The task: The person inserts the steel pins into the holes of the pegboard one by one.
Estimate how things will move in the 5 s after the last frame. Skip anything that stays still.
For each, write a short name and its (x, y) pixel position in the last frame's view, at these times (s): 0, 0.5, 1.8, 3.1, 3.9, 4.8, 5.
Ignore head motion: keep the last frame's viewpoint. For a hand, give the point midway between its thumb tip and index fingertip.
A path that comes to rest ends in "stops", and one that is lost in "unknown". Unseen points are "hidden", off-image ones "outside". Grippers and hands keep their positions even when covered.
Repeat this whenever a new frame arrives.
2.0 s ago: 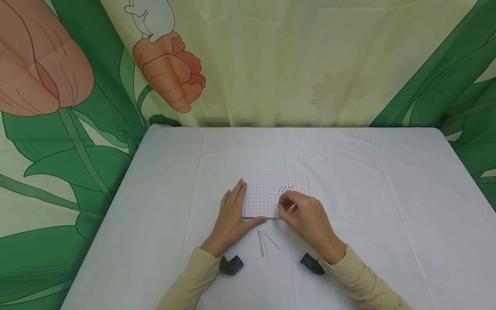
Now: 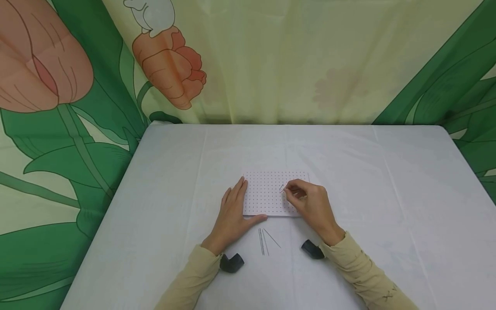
right hand: (289, 192) (286, 193) (281, 226) (281, 237) stops

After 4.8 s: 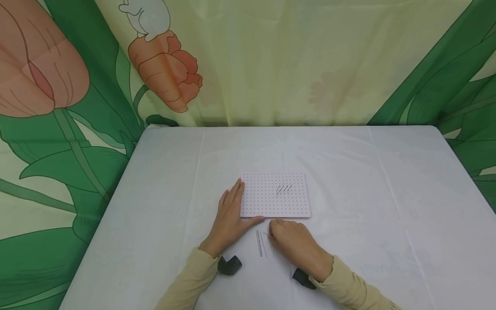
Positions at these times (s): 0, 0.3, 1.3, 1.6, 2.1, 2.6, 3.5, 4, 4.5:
thin steel pin: (267, 234) (267, 234) (270, 223) (274, 218) (283, 203) (284, 193) stops
right hand: (275, 237) (277, 235) (275, 227) (280, 221) (289, 207) (290, 197) stops

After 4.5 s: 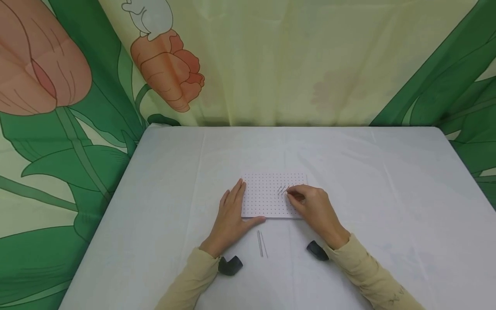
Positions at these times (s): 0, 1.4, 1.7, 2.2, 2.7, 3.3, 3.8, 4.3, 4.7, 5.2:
thin steel pin: (264, 245) (264, 245) (264, 245) (264, 241) hidden hidden (271, 221) (281, 211) (287, 201) (288, 192)
right hand: (291, 197) (268, 238) (268, 237) (270, 238) (273, 236) (274, 230) (278, 226) (287, 215) (294, 204) (294, 197)

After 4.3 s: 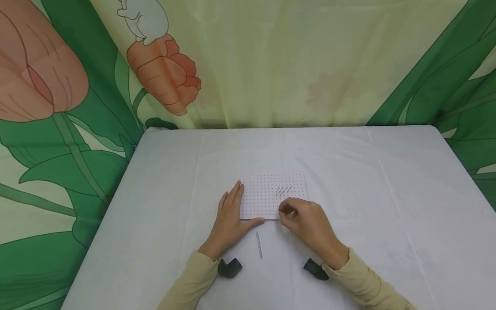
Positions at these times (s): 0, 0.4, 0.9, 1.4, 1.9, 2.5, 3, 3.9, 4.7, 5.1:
thin steel pin: (279, 212) (284, 202) (285, 193) stops
thin steel pin: (260, 245) (260, 245) (260, 245) (260, 245) (260, 245) (260, 245) (260, 245) hidden (259, 236) (259, 235)
right hand: (285, 215) (291, 204) (292, 198) (292, 197) (290, 195) (289, 204) (275, 224) (264, 240) stops

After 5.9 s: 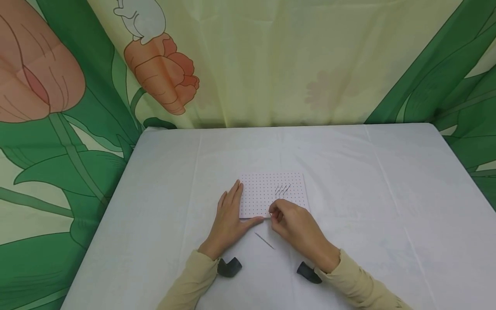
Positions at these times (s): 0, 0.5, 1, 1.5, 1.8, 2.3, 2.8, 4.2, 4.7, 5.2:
thin steel pin: (270, 214) (278, 206) (288, 197) (290, 190) stops
right hand: (277, 217) (285, 211) (295, 200) (296, 194) (296, 193) (297, 192) (294, 194) (268, 229) (262, 242) (268, 240)

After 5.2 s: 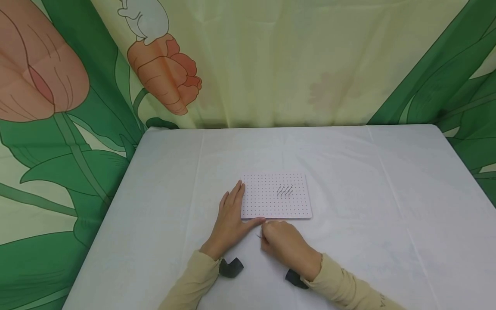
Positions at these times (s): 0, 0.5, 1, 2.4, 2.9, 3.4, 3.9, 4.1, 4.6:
thin steel pin: (260, 237) (261, 239) (262, 235) (279, 204) (281, 196) stops
right hand: (270, 241) (270, 241) (270, 238) (285, 208) (286, 200) (285, 200) (284, 198) (286, 200) (276, 219)

